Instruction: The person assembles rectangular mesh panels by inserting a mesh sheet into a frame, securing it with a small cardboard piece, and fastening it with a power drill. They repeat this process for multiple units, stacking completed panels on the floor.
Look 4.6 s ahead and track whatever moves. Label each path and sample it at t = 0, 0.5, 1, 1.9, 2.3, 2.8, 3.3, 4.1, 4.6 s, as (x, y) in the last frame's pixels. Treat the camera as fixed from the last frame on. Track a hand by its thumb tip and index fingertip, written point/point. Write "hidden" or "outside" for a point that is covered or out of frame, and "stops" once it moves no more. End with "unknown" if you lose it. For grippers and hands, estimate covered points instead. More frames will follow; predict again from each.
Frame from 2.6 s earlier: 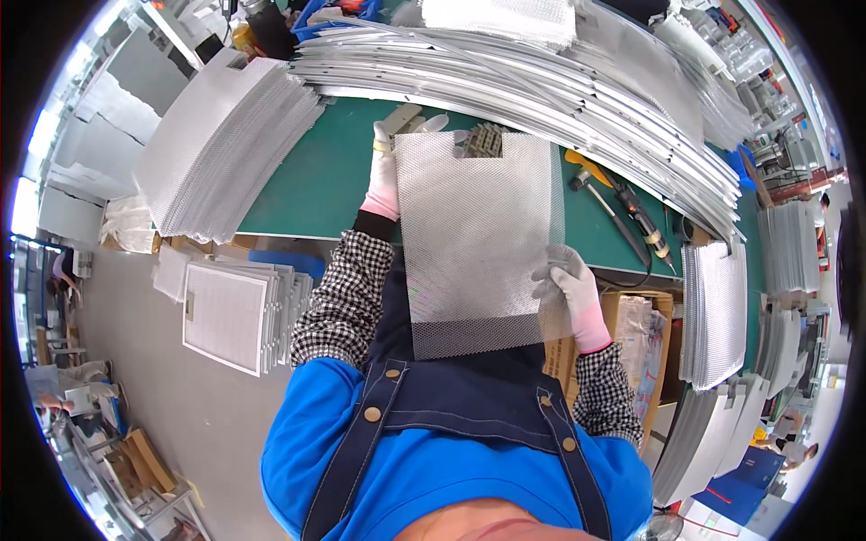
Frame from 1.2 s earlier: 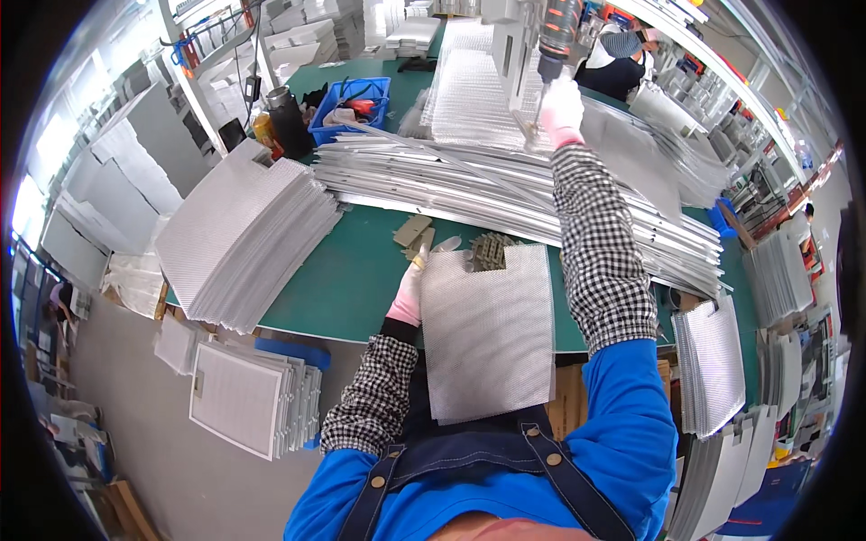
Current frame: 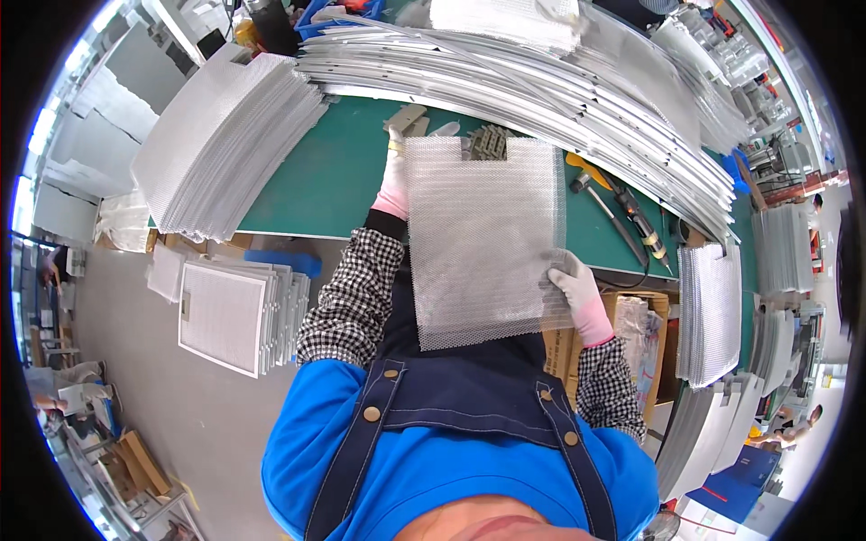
thin translucent mesh sheet: hidden (658, 78) (651, 78) (575, 185) (715, 92) hidden hidden hidden hidden
thin translucent mesh sheet: hidden hidden hidden hidden hidden (664, 84) (672, 82) (488, 254) (486, 254)
left hand: (389, 124)/(455, 129) (392, 128)/(429, 127) (390, 125)/(438, 128) (393, 128)/(445, 133) (406, 121)/(444, 122) (408, 122)/(454, 133) (391, 123)/(440, 131) (388, 122)/(450, 126) (383, 126)/(445, 132)
right hand: (551, 274)/(544, 251) (556, 273)/(550, 260) (684, 116)/(690, 120) (618, 238)/(625, 218) (726, 142)/(742, 147) (691, 130)/(697, 142) (728, 111)/(730, 103) (552, 255)/(546, 231) (547, 253)/(545, 225)

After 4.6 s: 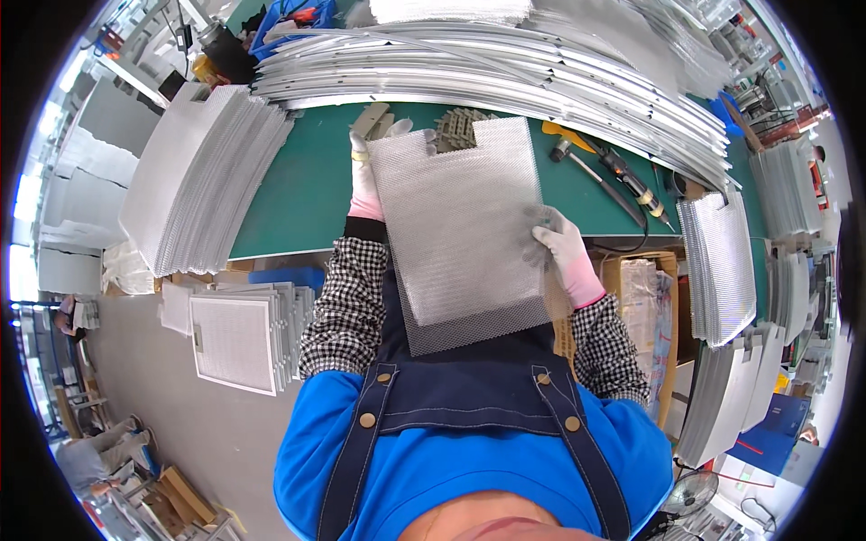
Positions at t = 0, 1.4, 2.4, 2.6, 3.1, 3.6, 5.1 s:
notched layered metal mesh panel: (463, 227) (462, 228) (436, 186) (415, 187) (492, 274) (489, 278) (484, 248)
small grey-brown cardboard piece: hidden hidden hidden hidden (474, 140) (485, 131) (517, 158)
left hand: (346, 133)/(410, 126) (352, 127)/(405, 118) (284, 98)/(362, 64) (246, 100)/(308, 63) (395, 271)/(464, 199) (384, 274)/(457, 202) (469, 178)/(451, 157)
right hand: (536, 230)/(530, 202) (668, 233)/(665, 212) (522, 223)/(521, 184) (505, 228)/(500, 192) (541, 313)/(528, 296) (498, 160)/(506, 138) (509, 152)/(496, 140)

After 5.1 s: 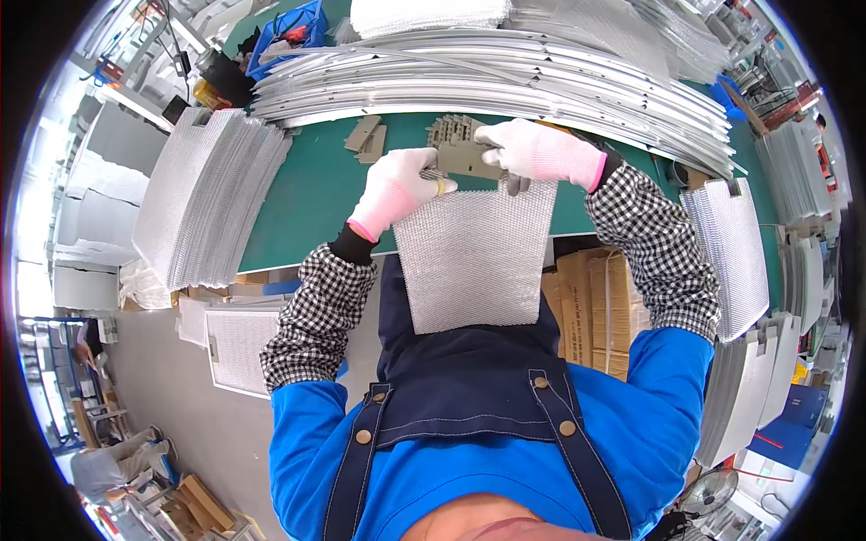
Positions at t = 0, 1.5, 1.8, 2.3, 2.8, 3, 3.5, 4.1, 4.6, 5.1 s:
notched layered metal mesh panel: (476, 254) (473, 255) (478, 261) (469, 247) (474, 241) (475, 240) (482, 242) (478, 242) (473, 233) (480, 229)
small grey-brown cardboard piece: (468, 160) (478, 176) (501, 196) (487, 178) (466, 172) (463, 172) (476, 184) (484, 172) (438, 152) (338, 212)
long aluminum frame strip: hidden hidden hidden (547, 54) (522, 54) (523, 59) (513, 69) (521, 72) (387, 160) (394, 152)
left hand: (456, 186)/(439, 167) (457, 177)/(461, 157) (465, 214)/(476, 184) (431, 182)/(434, 165) (400, 162)/(407, 153) (408, 164)/(412, 160) (416, 162)/(425, 157) (399, 161)/(414, 159) (420, 178)/(420, 175) (445, 162)/(437, 147)
right hand: (491, 157)/(480, 146) (504, 183)/(499, 168) (516, 192)/(516, 180) (475, 170)/(453, 153) (588, 89)/(579, 74) (606, 95)/(599, 76) (602, 105)/(594, 97) (600, 94)/(597, 75) (453, 151)/(454, 142) (484, 140)/(487, 138)

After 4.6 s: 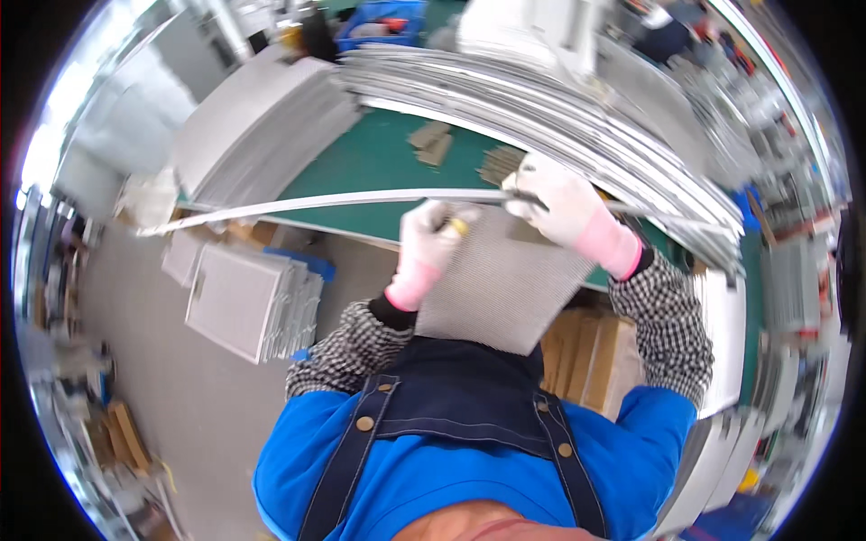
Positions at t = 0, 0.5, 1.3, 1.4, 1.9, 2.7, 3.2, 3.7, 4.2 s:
notched layered metal mesh panel: (503, 284) (512, 283) (503, 288) (502, 280) (506, 276) (503, 274) (480, 276) (497, 283) (496, 276)
small grey-brown cardboard piece: (528, 230) (554, 228) (548, 231) (543, 224) (540, 220) (527, 216) (497, 219) (525, 231) (519, 221)
long aluminum frame strip: (453, 195) (457, 183) (457, 194) (487, 194) (499, 193) (497, 196) (459, 200) (489, 207) (485, 199)
left hand: (472, 216)/(471, 212) (502, 211)/(498, 193) (496, 221)/(503, 191) (477, 214)/(486, 187) (469, 208)/(473, 179) (483, 215)/(474, 189) (455, 227)/(439, 207) (484, 235)/(471, 213) (476, 222)/(463, 203)
right hand: (514, 204)/(517, 195) (546, 204)/(548, 201) (573, 218)/(572, 212) (618, 223)/(615, 219) (623, 221)/(624, 221) (609, 214)/(611, 207) (606, 213)/(598, 209) (633, 237)/(626, 232) (613, 232)/(609, 224)

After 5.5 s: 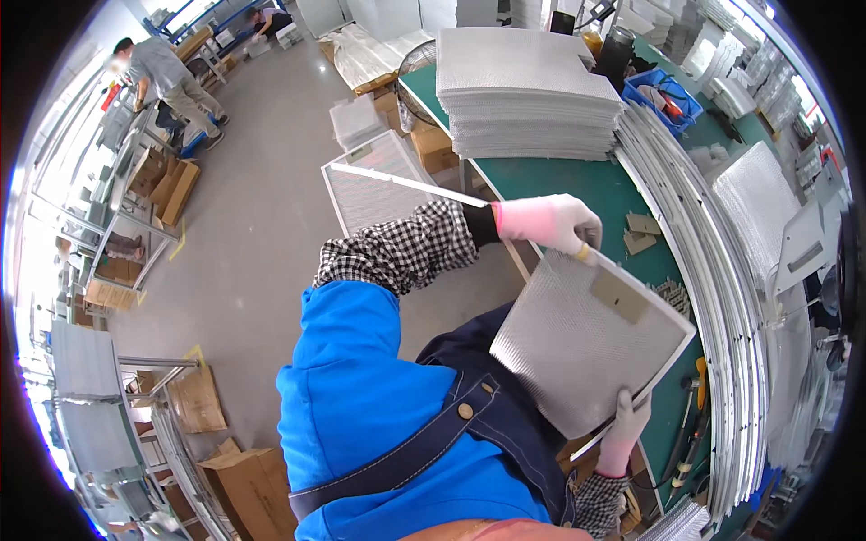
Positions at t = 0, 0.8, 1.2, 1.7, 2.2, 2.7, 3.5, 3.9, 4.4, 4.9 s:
notched layered metal mesh panel: (589, 338) (644, 324) (627, 317) (625, 316) (648, 301) (571, 357) (580, 387) (573, 379) (571, 375) (576, 381)
small grey-brown cardboard piece: (618, 296) (739, 304) (718, 286) (715, 279) (749, 292) (643, 406) (633, 439) (627, 455) (628, 449) (630, 443)
long aluminum frame strip: (602, 261) (705, 216) (684, 199) (673, 202) (724, 198) (668, 332) (641, 336) (629, 314) (603, 292) (596, 290)
left hand: (592, 262)/(590, 250) (632, 266)/(623, 259) (604, 258)/(599, 259) (581, 268)/(582, 263) (612, 232)/(612, 225) (598, 293)/(593, 284) (627, 322)/(616, 318) (607, 305)/(603, 294) (595, 294)/(588, 287) (566, 276)/(581, 272)
right hand: (632, 389)/(640, 374) (678, 406)/(684, 390) (676, 392)/(674, 374) (675, 391)/(677, 373) (685, 387)/(687, 360) (543, 461)/(541, 455) (641, 353)/(653, 357) (622, 329)/(641, 331) (602, 296)/(611, 300) (591, 309)/(606, 298)

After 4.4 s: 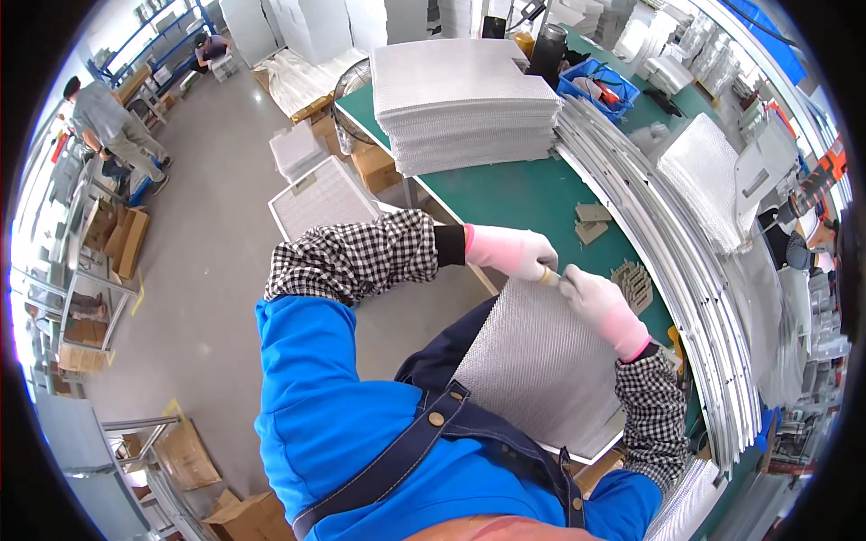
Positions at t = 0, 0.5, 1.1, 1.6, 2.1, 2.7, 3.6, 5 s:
notched layered metal mesh panel: (544, 362) (550, 367) (564, 297) (594, 365) (554, 366) (533, 363) (532, 365) (501, 351)
small grey-brown cardboard piece: (616, 420) (616, 414) (647, 298) (554, 290) (487, 323) (461, 332) (468, 310) (442, 304)
long aluminum frame strip: (560, 280) (552, 279) (615, 214) (494, 328) (459, 381) (440, 372) (443, 362) (399, 360)
yellow-handled hand tool: (675, 342) (675, 342) (675, 342) (675, 342) (675, 342) (675, 342) (675, 342) (553, 319)
left hand: (552, 283)/(544, 278) (522, 271)/(536, 264) (467, 228)/(462, 226) (505, 420)/(520, 402) (555, 281)/(563, 275) (538, 309)/(548, 300) (581, 330)/(580, 321) (562, 314)/(557, 300)
right hand: (560, 283)/(569, 285) (552, 298)/(564, 285) (567, 379)/(571, 365) (651, 347)/(655, 331) (615, 346)/(612, 332) (577, 324)/(581, 317) (589, 333)/(584, 331) (576, 342)/(573, 326)

